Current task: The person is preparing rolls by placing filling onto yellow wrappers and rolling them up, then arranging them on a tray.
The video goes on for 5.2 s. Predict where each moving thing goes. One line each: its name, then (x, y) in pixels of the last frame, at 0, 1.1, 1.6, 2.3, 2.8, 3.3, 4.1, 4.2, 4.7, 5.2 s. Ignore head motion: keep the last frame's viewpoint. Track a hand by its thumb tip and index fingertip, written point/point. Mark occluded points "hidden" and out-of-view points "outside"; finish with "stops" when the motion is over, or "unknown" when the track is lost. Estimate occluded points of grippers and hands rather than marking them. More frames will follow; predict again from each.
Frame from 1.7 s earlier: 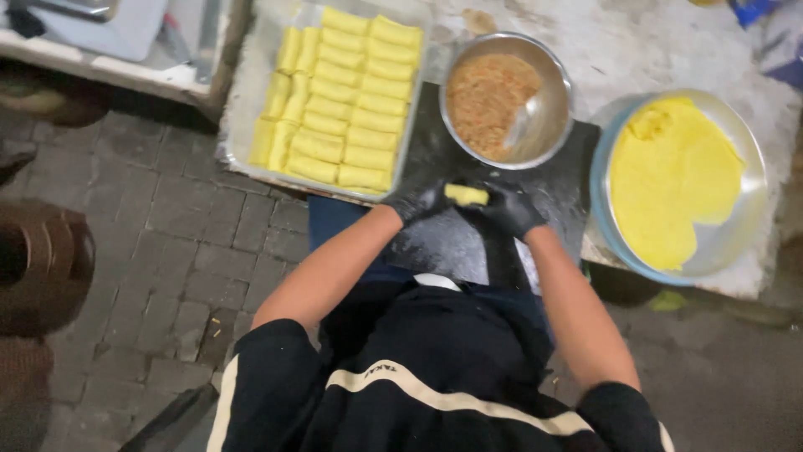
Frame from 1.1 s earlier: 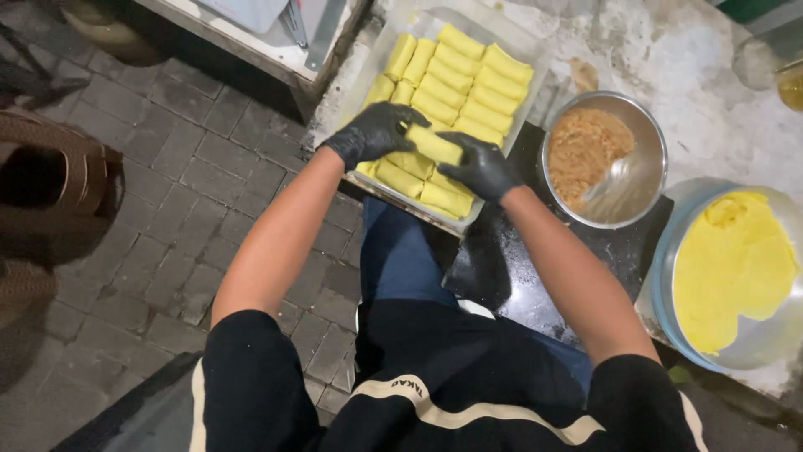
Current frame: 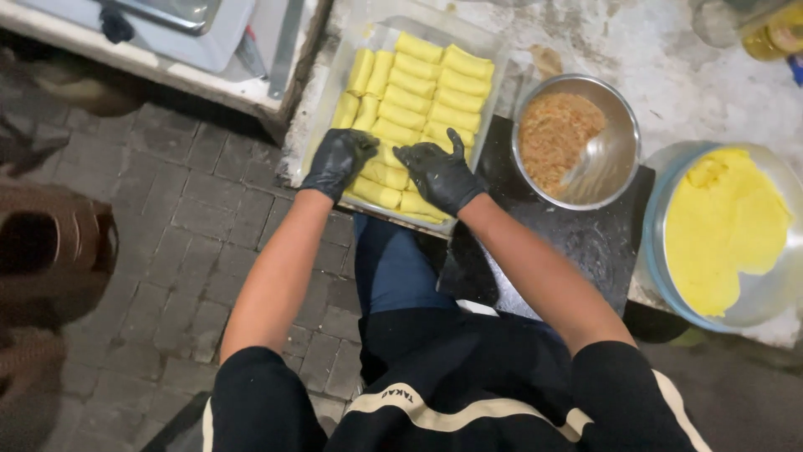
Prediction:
thin yellow roll wrapper: (492, 107) (754, 300) (755, 229) (753, 240) (767, 245) (797, 262) (725, 285) (686, 294) (568, 285) (557, 288)
left hand: (378, 148)/(374, 144) (414, 191)/(425, 153) (555, 301)/(583, 275) (511, 303)/(529, 278) (544, 283)/(561, 264) (604, 301)/(612, 289) (688, 323)/(715, 262) (694, 326)/(711, 256) (563, 268)/(561, 253) (533, 263)/(536, 253)
right hand: (411, 171)/(400, 157) (765, 256)/(769, 238) (757, 211)/(749, 195) (771, 228)/(771, 203) (800, 253)/(794, 243) outside (788, 291)/(800, 277) (733, 280)/(740, 267) (587, 273)/(596, 266) (579, 271)/(588, 261)

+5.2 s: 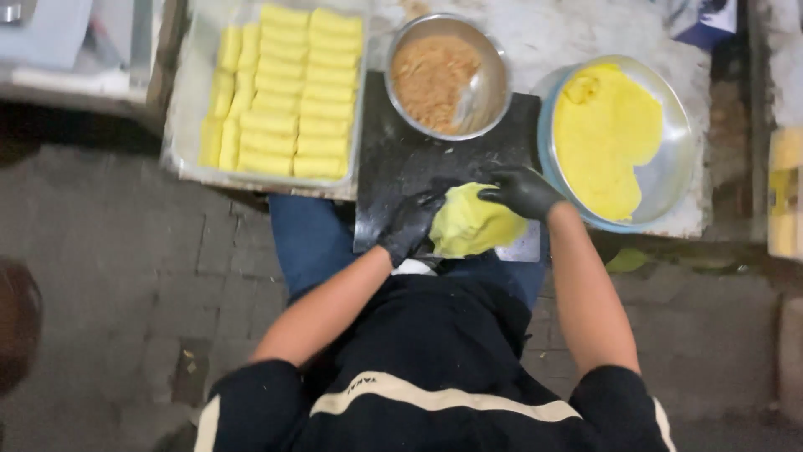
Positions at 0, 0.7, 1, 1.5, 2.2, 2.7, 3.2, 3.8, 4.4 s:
thin yellow roll wrapper: (474, 221) (434, 204) (438, 203) (445, 204) (453, 216) (454, 209) (446, 194) stops
left hand: (445, 201)/(447, 192) (395, 165)/(394, 177) (388, 182)/(381, 180) (433, 205)/(432, 188) (462, 168)/(457, 171) (464, 167)/(456, 170) (430, 172)/(428, 161) (428, 152)/(434, 141) (431, 148)/(435, 142)
right hand: (480, 193)/(487, 183) (432, 161)/(435, 149) (443, 168)/(456, 154) (463, 193)/(474, 187) (489, 188)/(495, 188) (507, 182)/(514, 177) (488, 95)/(479, 74) (475, 98)/(464, 81) (473, 138)/(465, 125)

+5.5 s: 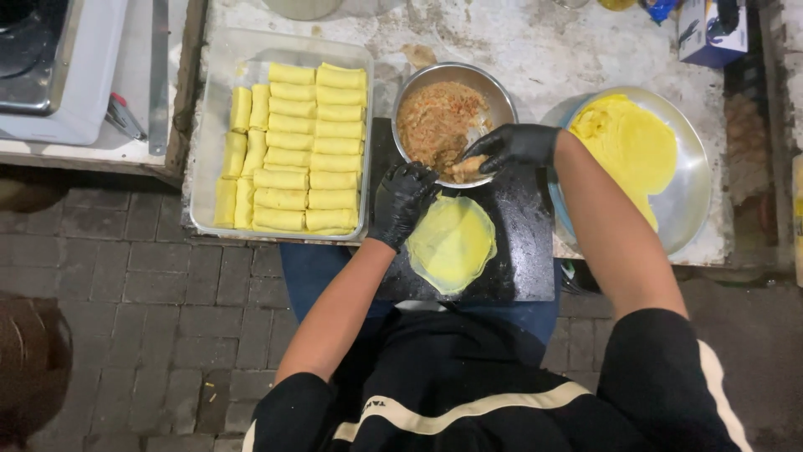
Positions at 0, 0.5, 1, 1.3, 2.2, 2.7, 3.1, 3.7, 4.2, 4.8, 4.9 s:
thin yellow roll wrapper: (452, 242) (452, 242) (452, 242) (452, 242) (452, 242) (452, 242) (452, 242) (449, 235) (450, 230) (456, 224) (458, 224)
portion of orange-brown filling: (468, 166) (449, 251) (447, 256) (446, 259) (453, 264) (448, 263) (448, 262) (442, 263) (443, 260) hidden hidden
left hand: (438, 186)/(438, 178) (443, 244)/(446, 235) (440, 270)/(437, 256) (448, 264)/(446, 242) (462, 264)/(463, 243) (429, 259)/(430, 243) (439, 259)/(434, 246) (436, 277)/(426, 282) (439, 278)/(425, 276) (443, 246)/(440, 237) (443, 239)/(441, 225)
right hand: (482, 171)/(469, 155) (461, 249)/(455, 236) (439, 263)/(436, 249) (447, 271)/(454, 250) (463, 271)/(459, 248) (468, 276)/(463, 254) (466, 265)/(471, 257) (465, 266)/(465, 250) (452, 279)/(460, 264) (459, 248)/(462, 243) (460, 245)/(463, 240)

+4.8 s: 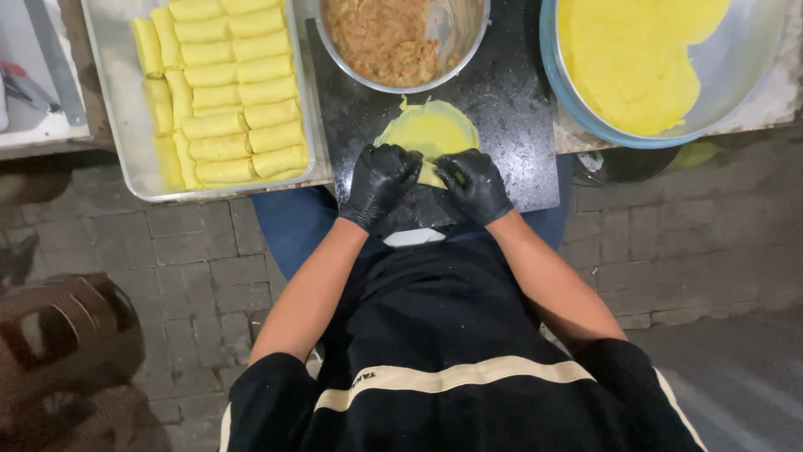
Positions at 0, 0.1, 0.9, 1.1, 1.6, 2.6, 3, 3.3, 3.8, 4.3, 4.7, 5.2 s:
thin yellow roll wrapper: (428, 142) (430, 141) (429, 141) (424, 146) (421, 147) (405, 147) (413, 143) (410, 145) (415, 145) (420, 164) (418, 150) (422, 144)
left hand: (418, 170)/(414, 161) (415, 162)/(410, 146) (418, 184)/(417, 165) (403, 184)/(399, 158) (418, 203)/(417, 193) (395, 184)/(380, 148) (386, 190)/(386, 173) (377, 186)/(376, 180) (401, 194)/(402, 183) (401, 187)/(397, 181) (408, 193)/(410, 188) (410, 174)/(412, 167)
right hand: (435, 170)/(438, 163) (435, 166)/(437, 159) (426, 183)/(424, 151) (438, 187)/(438, 155) (464, 200)/(468, 183) (416, 196)/(417, 185) (417, 191)/(414, 178) (419, 192)/(409, 178) (435, 183)/(428, 158) (412, 155)/(391, 155) (428, 187)/(418, 159) (421, 181)/(417, 166)

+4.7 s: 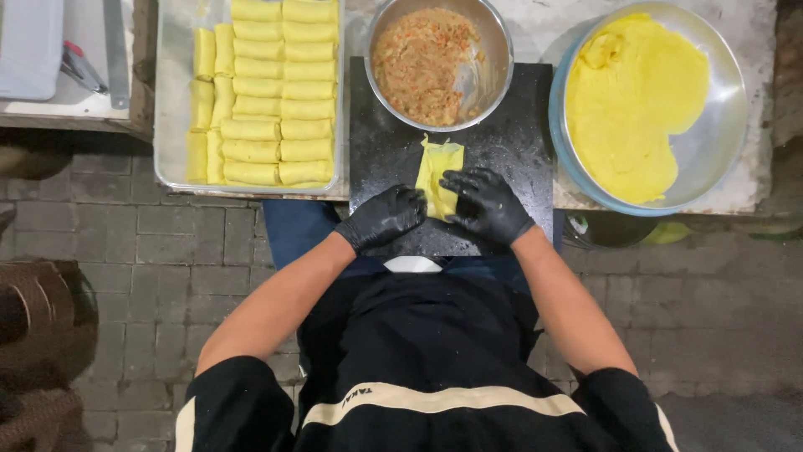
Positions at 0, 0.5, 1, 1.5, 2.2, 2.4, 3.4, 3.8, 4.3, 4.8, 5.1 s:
thin yellow roll wrapper: (438, 180) (442, 175) (446, 176) (439, 172) (443, 167) (441, 164) (445, 161) (442, 157) (443, 154) (444, 165) (443, 180)
left hand: (421, 218)/(423, 214) (427, 200)/(429, 194) (436, 169)/(431, 146) (439, 195)/(430, 166) (436, 174)/(433, 161) (439, 177)/(433, 158) (446, 170)/(436, 145) (435, 154)/(425, 146) (434, 138)/(423, 122) (436, 161)/(430, 136) (435, 185)/(430, 162)
right hand: (443, 214)/(440, 186) (437, 208)/(436, 193) (448, 209)/(472, 186) (447, 189)/(454, 179) (447, 188)/(451, 175) (452, 176)/(455, 167) (451, 170)/(458, 153) (460, 148)/(463, 144) (438, 166)/(441, 145) (433, 174)/(439, 150) (438, 186)/(445, 162)

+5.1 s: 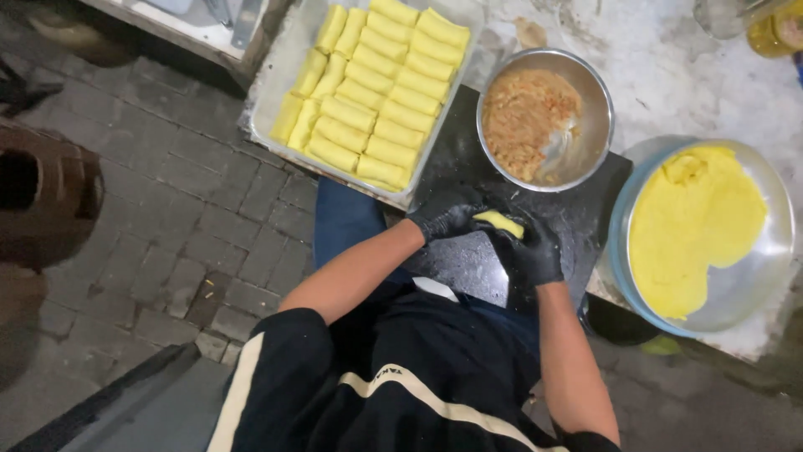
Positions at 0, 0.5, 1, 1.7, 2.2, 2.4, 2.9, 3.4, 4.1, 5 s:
thin yellow roll wrapper: (499, 223) (485, 233) (476, 244) (421, 185) (361, 73) (356, 80) (353, 86) stops
left hand: (489, 225)/(490, 201) (475, 236)/(486, 214) (484, 224)/(476, 211) (382, 185)/(385, 171) (438, 252)/(441, 246) (443, 253)/(445, 246) (443, 245)/(446, 241) (439, 249)/(444, 231) (508, 261)/(526, 227) (526, 249)/(544, 226)
right hand: (496, 228)/(512, 210) (489, 240)/(499, 222) (465, 246)/(477, 224) (399, 180)/(397, 180) (337, 97)/(370, 60) (341, 93)/(355, 64) (373, 117)/(354, 92) (437, 174)/(430, 162) (705, 231)/(715, 228) (727, 178)/(723, 182)

